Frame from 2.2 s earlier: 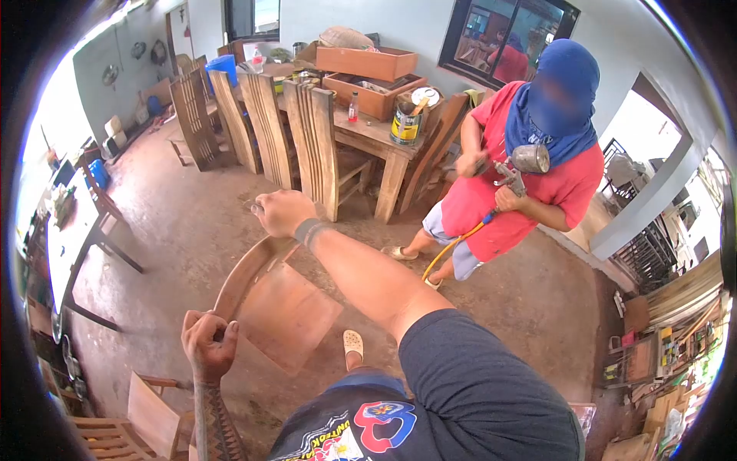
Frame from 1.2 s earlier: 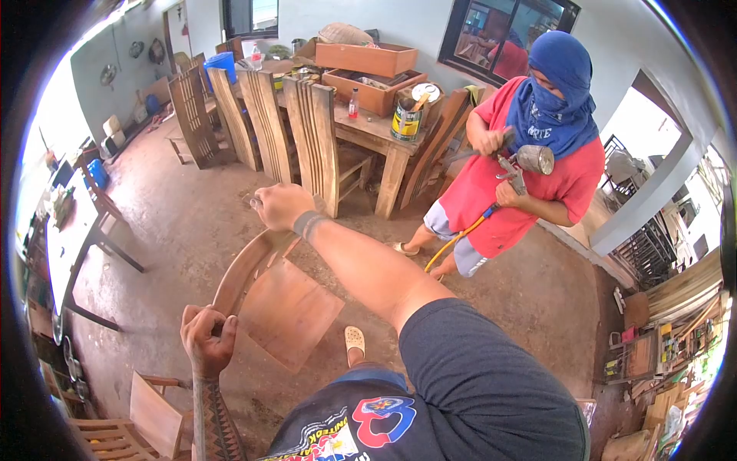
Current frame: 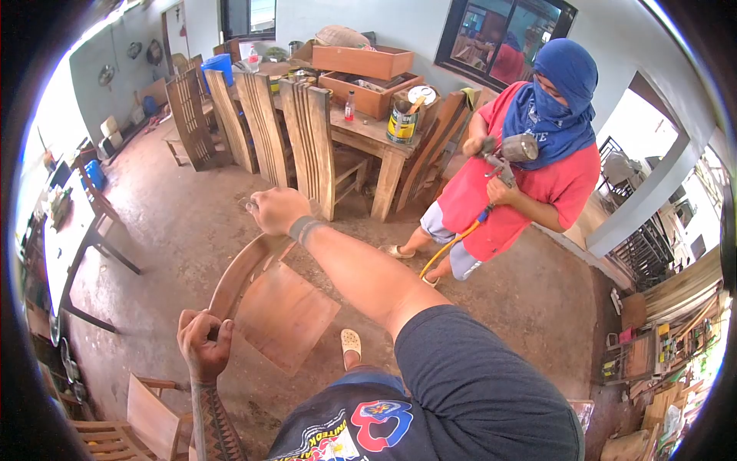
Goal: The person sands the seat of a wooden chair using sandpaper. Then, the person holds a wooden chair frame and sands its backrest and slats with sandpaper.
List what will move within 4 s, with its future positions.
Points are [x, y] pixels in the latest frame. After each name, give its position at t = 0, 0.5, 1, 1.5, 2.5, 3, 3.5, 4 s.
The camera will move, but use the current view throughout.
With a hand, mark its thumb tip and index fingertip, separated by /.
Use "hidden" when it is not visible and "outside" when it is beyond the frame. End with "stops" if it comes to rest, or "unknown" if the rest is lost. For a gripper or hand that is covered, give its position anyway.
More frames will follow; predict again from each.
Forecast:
wooden chair with slatted back: [269, 300] [270, 299] [276, 296] [290, 278] [312, 242] [311, 228] stops
folded piece of sandpaper: [250, 206] [251, 206] [251, 207] [244, 219] [230, 247] [235, 239] [235, 236] [239, 235]
left hand: [227, 323]/[218, 332] [227, 322]/[218, 330] [228, 323]/[218, 332] [226, 252]/[220, 251] [220, 266]/[219, 254] [227, 243]/[226, 242] [220, 247]/[219, 248] [225, 246]/[223, 248]
right hand: [250, 206]/[260, 209] [251, 204]/[260, 206] [252, 206]/[259, 210] [248, 219]/[246, 220] [248, 248]/[247, 244] [248, 244]/[247, 239] [253, 245]/[250, 235] [257, 238]/[255, 236]

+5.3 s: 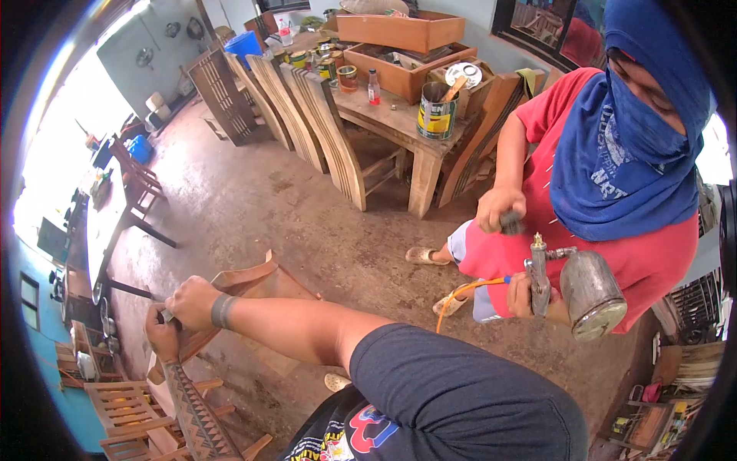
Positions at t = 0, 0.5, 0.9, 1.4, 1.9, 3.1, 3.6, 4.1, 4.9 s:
wooden chair with slatted back: [253, 286] [238, 339] [219, 324] [209, 316] [207, 327] [194, 304] [163, 293] [179, 280] [183, 287]
folded piece of sandpaper: [165, 315] [165, 314] [260, 266] [291, 284] [316, 296] [233, 308] [189, 329] [191, 331] [194, 335]
left hand: [169, 307]/[168, 310] [168, 309]/[168, 311] [174, 308]/[173, 320] [171, 288]/[173, 303] [172, 279]/[175, 298] [172, 311]/[160, 320] [157, 310]/[154, 320] [161, 328]/[163, 328] [168, 345]/[172, 336]
right hand: [180, 315]/[183, 309] [181, 312]/[180, 306] [260, 266]/[255, 260] [429, 328]/[431, 326] [310, 294]/[311, 294] [244, 308]/[218, 301] [201, 340]/[181, 332] [251, 301]/[231, 302] [219, 331]/[190, 330]

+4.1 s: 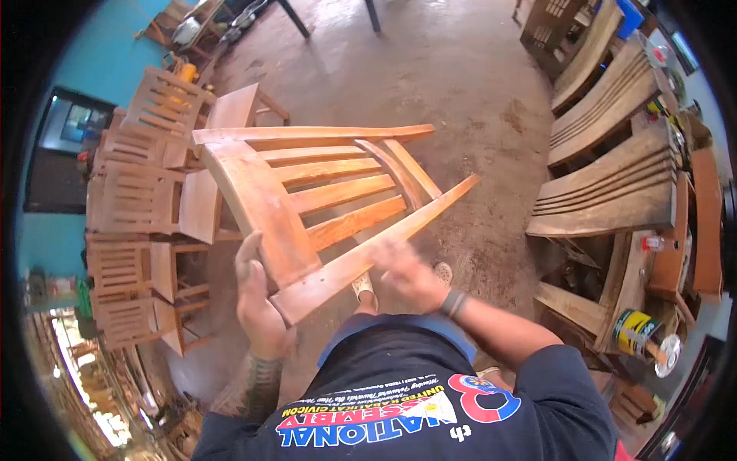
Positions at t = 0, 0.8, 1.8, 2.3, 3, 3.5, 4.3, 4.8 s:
wooden chair with slatted back: [340, 192] [333, 198] [345, 197] [350, 197] [348, 201] [343, 203] [337, 206] [324, 201]
folded piece of sandpaper: [287, 304] [286, 303] [370, 245] [363, 261] [438, 205] [428, 212] [435, 202] [385, 233]
left hand: [245, 258]/[251, 228] [237, 274]/[255, 241] [266, 283]/[250, 244] [260, 293]/[233, 267] [249, 298]/[227, 272] [251, 300]/[225, 277] [251, 306]/[230, 282] [262, 305]/[237, 279]
right hand: [385, 280]/[367, 253] [321, 331]/[288, 298] [375, 268]/[363, 248] [370, 285]/[350, 266] [431, 228]/[428, 205] [437, 210]/[430, 202] [434, 206]/[428, 202] [394, 242]/[380, 230]

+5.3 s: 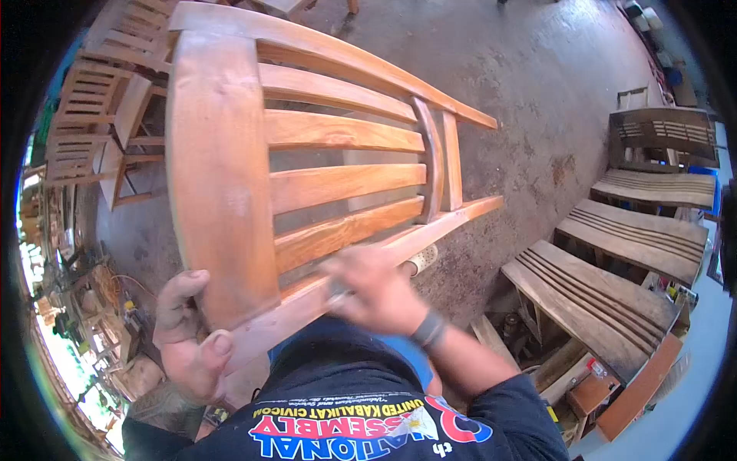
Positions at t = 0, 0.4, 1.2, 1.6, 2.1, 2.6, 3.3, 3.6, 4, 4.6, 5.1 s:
wooden chair with slatted back: [346, 179] [299, 182] [247, 201] [242, 207] [263, 217] [315, 195] [349, 171] [344, 172] [343, 173] [351, 168] [366, 168]
folded piece of sandpaper: [339, 286] [335, 284] [320, 282] [367, 259] [282, 297] [357, 262] [377, 248] [388, 246] [410, 244] [312, 249] [380, 218]
left hand: [222, 344]/[199, 271] [221, 342]/[204, 277] [217, 330]/[203, 275] [211, 333]/[201, 277] [206, 332]/[199, 274] [209, 330]/[201, 272] [219, 340]/[202, 279] [220, 336]/[207, 279] [224, 333]/[211, 277] [234, 355]/[216, 282] [236, 352]/[218, 279]
right hand: [332, 297]/[324, 263] [334, 300]/[324, 261] [330, 291]/[311, 266] [366, 282]/[361, 250] [293, 323]/[272, 285] [355, 273]/[350, 250] [392, 285]/[374, 240] [385, 293]/[375, 242] [414, 250]/[401, 233] [324, 294]/[312, 222] [371, 264]/[373, 205]

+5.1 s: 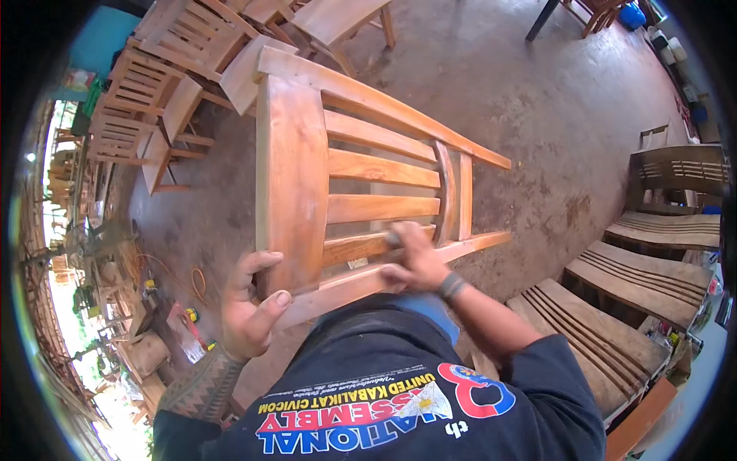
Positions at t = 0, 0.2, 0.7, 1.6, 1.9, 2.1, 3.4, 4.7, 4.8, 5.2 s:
folded piece of sandpaper: [394, 237] [383, 237] [331, 243] [366, 240] [362, 244] [340, 256] [369, 240] [399, 230] [385, 232] [420, 229]
right hand: [383, 271]/[389, 227] [363, 285]/[386, 226] [325, 320]/[327, 239] [374, 257]/[352, 237] [370, 261]/[349, 240] [347, 269]/[326, 248] [377, 255]/[365, 231] [401, 242]/[396, 229] [396, 245]/[391, 227] [419, 238]/[412, 224]

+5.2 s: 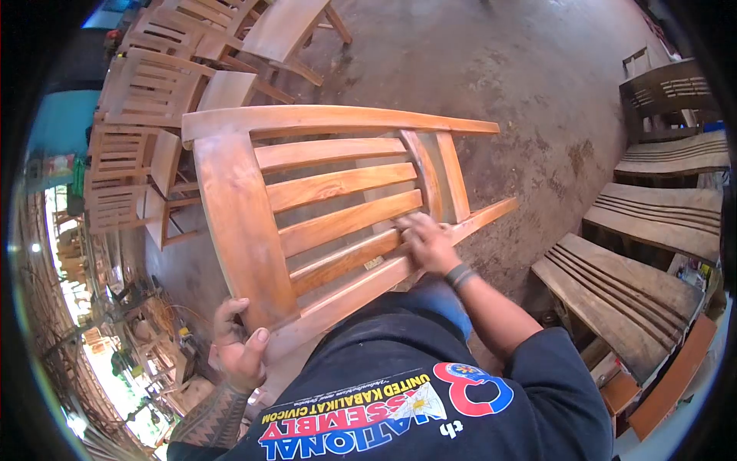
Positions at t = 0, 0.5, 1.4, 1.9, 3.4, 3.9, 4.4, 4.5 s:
wooden chair with slatted back: [351, 213] [347, 221] [347, 229] [330, 228] [312, 244] [334, 238] stops
folded piece of sandpaper: [405, 226] [393, 234] [363, 246] [385, 210] [357, 219] [383, 204] [367, 207] [399, 204]
right hand: [406, 235]/[397, 223] [392, 254]/[383, 233] [369, 259]/[363, 238] [381, 233]/[389, 196] [344, 249]/[354, 202] [343, 214]/[385, 191] [336, 222]/[378, 193] [358, 215]/[398, 193]

